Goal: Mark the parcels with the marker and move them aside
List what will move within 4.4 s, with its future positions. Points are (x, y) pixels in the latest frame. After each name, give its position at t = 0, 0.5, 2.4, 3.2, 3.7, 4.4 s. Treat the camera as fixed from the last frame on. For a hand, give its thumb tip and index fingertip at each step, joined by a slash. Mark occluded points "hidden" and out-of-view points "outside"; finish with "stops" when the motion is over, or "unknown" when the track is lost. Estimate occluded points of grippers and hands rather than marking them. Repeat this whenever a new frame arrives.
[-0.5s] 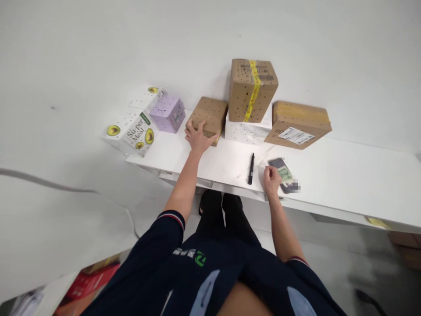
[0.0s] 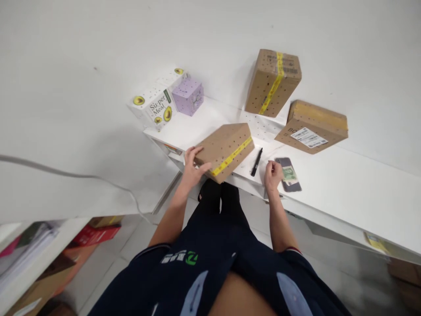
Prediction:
flat brown dotted cardboard box with yellow tape: (225, 151) (225, 152) (228, 158) (227, 165) (227, 161) (228, 157)
black marker: (257, 162) (257, 162) hidden hidden (259, 158) (284, 156)
left hand: (212, 165)/(203, 151) (190, 152)/(198, 147) (178, 165)/(185, 152) (174, 161)/(183, 146) (225, 172)/(220, 159) (243, 173)/(240, 161)
right hand: (271, 162)/(268, 162) (247, 163)/(246, 157) (261, 170)/(265, 155) (271, 166)/(275, 148) (262, 156)/(262, 150) (279, 159)/(283, 153)

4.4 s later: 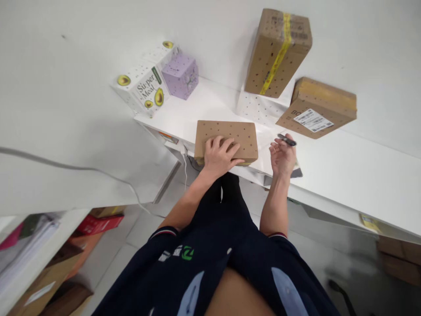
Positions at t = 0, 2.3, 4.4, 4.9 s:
black marker: (286, 140) hidden (264, 146) (265, 145)
smartphone with a banknote in its case: (296, 169) (296, 169) (245, 161) (246, 161)
left hand: (242, 159)/(239, 146) (246, 150)/(241, 138) unknown

